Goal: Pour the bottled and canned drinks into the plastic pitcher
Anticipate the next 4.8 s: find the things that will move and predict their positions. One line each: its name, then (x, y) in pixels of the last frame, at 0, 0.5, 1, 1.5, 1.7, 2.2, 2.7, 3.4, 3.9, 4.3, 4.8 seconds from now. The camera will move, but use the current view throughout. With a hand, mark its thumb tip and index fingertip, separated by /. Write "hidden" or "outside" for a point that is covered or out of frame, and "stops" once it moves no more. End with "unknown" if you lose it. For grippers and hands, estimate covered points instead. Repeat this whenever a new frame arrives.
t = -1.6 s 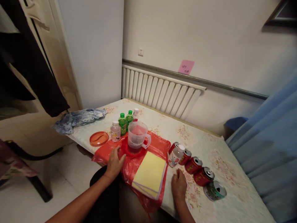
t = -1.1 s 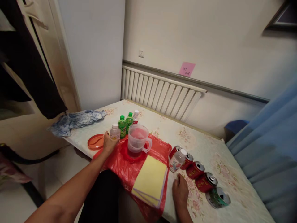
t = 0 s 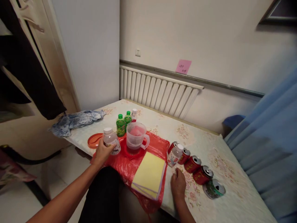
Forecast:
clear bottle with yellow and white label: (111, 142) (137, 164) (144, 167) (145, 168) (145, 168) (145, 169) (139, 170) (134, 171) (132, 172) (131, 172) (133, 175)
white bottle cap: (108, 130) (138, 153) (147, 159) (148, 159) (148, 159) (150, 163) (156, 162) stops
translucent plastic pitcher: (135, 138) (135, 138) (135, 138) (135, 138) (135, 138) (135, 138) (135, 138) (135, 138) (135, 138) (134, 136) (147, 139)
left hand: (115, 143)/(109, 137) (138, 170)/(135, 157) (144, 176)/(143, 161) (146, 177)/(143, 161) (146, 177)/(143, 161) (147, 177)/(144, 161) (141, 180)/(137, 163) (136, 180)/(132, 164) (135, 181)/(131, 165) (133, 183)/(132, 167) (134, 186)/(133, 167)
right hand: (175, 174)/(176, 168) (175, 175)/(175, 169) (175, 175)/(175, 169) (173, 172)/(172, 168) (162, 163)/(162, 156) (149, 164)/(148, 160) (155, 156)/(156, 161) (154, 160)/(155, 162) (149, 141)/(149, 141) (143, 133)/(145, 140) (159, 130)/(163, 139)

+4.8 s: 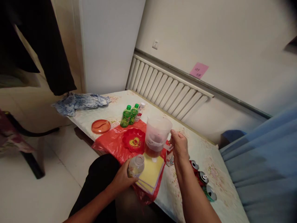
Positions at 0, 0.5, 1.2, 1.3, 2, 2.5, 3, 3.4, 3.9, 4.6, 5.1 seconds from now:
clear bottle with yellow and white label: (135, 167) (146, 172) (155, 179) (155, 180) (158, 184) (158, 186) (158, 187) (158, 187) (158, 188) (156, 188) (153, 184)
translucent plastic pitcher: (157, 136) (184, 171) (204, 199) (206, 201) (209, 204) (209, 205) (209, 206) (209, 206) (209, 206) (205, 205) (195, 197)
left hand: (136, 177)/(135, 159) (144, 184)/(145, 163) (152, 190)/(154, 170) (153, 192)/(155, 171) (155, 195)/(157, 173) (155, 197)/(158, 175) (154, 197)/(157, 175) (154, 198)/(157, 176) (153, 199)/(157, 176) (151, 198)/(155, 177) (148, 196)/(152, 173)
right hand: (172, 130)/(174, 139) (205, 161)/(208, 172) (223, 187)/(216, 179) (223, 187)/(216, 179) (219, 188)/(213, 180) (219, 188)/(212, 180) (217, 187)/(210, 180) (217, 187)/(209, 180) (215, 187)/(208, 180) (211, 185)/(205, 180) (207, 184)/(202, 179)

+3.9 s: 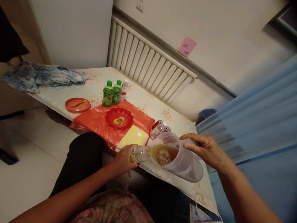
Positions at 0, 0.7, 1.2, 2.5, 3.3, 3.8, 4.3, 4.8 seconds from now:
clear bottle with yellow and white label: (139, 155) (138, 155) (135, 153) (120, 147) (123, 146) (133, 149) (137, 153) (138, 154)
white bottle cap: (139, 134) (139, 134) (139, 134) hidden (138, 134) (146, 141) (149, 147) (151, 147)
translucent plastic pitcher: (176, 157) (174, 157) (167, 154) (122, 108) stops
left hand: (135, 163)/(139, 147) (133, 163)/(137, 147) (131, 162)/(134, 145) (120, 156)/(122, 141) (124, 155)/(124, 140) (131, 158)/(133, 143) (133, 162)/(137, 147) (137, 163)/(139, 148)
right hand: (183, 144)/(179, 141) (180, 143)/(177, 141) (178, 143)/(175, 141) (137, 107)/(136, 110) (138, 136)/(137, 134) (149, 144)/(142, 137) (147, 151)/(144, 146) (148, 151)/(144, 149)

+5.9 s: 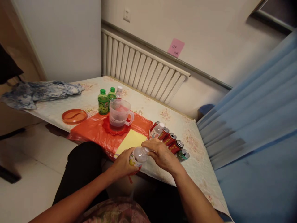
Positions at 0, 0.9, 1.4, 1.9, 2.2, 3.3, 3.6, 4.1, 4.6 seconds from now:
clear bottle with yellow and white label: (138, 157) (144, 150) (160, 149) (163, 141) stops
white bottle cap: (149, 144) (151, 139) (168, 141) (169, 135) (167, 135) stops
left hand: (137, 166)/(139, 152) (143, 159)/(143, 145) (141, 146)/(140, 143) (135, 143)/(135, 144) (135, 143)/(135, 144) unknown
right hand: (145, 152)/(139, 149) (139, 162)/(143, 151) (154, 153)/(159, 152) (158, 142)/(163, 142) stops

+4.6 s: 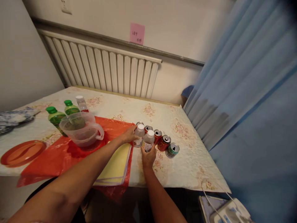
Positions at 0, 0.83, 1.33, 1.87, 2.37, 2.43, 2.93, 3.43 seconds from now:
left hand: (138, 138)/(141, 130) (123, 149)/(124, 143) (114, 157)/(116, 154) stops

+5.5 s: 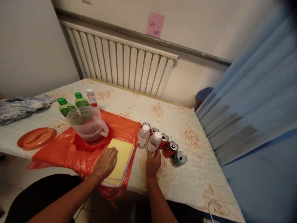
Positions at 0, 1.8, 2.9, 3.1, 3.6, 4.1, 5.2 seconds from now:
green tea bottle: (67, 110) hidden (69, 172) (80, 177) (83, 184) (86, 186) (86, 198)
right hand: (151, 152)/(156, 148) (147, 153)/(153, 151) (149, 162)/(152, 156) (148, 164)/(150, 159) (147, 165)/(147, 160) (147, 165)/(147, 161) (109, 179)/(113, 163)

